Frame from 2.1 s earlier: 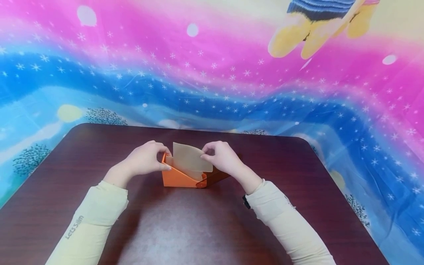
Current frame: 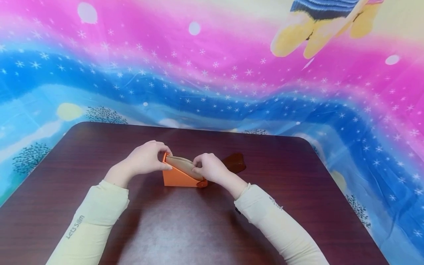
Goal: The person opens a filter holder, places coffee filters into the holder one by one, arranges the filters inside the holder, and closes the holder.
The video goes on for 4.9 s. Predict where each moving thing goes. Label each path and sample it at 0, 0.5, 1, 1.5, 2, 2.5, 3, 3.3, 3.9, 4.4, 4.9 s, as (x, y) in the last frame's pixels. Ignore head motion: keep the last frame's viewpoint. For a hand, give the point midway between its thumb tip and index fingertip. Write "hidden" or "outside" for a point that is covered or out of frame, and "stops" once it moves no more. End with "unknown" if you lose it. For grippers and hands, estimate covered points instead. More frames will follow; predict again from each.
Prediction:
right hand: (194, 172) (193, 174) (199, 169) (229, 168) (232, 164) (217, 157) (207, 159) (204, 160) (198, 164) (195, 167) (194, 167)

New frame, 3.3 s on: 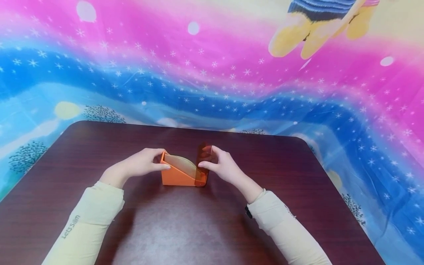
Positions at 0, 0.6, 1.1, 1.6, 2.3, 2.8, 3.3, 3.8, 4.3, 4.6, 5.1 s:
orange filter holder with translucent hinged lid: (183, 174) (183, 173) (183, 173) (185, 172) (187, 171) (190, 168) (193, 166) (196, 165) stops
left hand: (169, 166) (170, 167) (170, 167) (175, 165) (176, 165) (179, 161) (184, 161) (186, 159) stops
right hand: (202, 159) (197, 163) (194, 166) (193, 166) (198, 164) (200, 163) (203, 162) stops

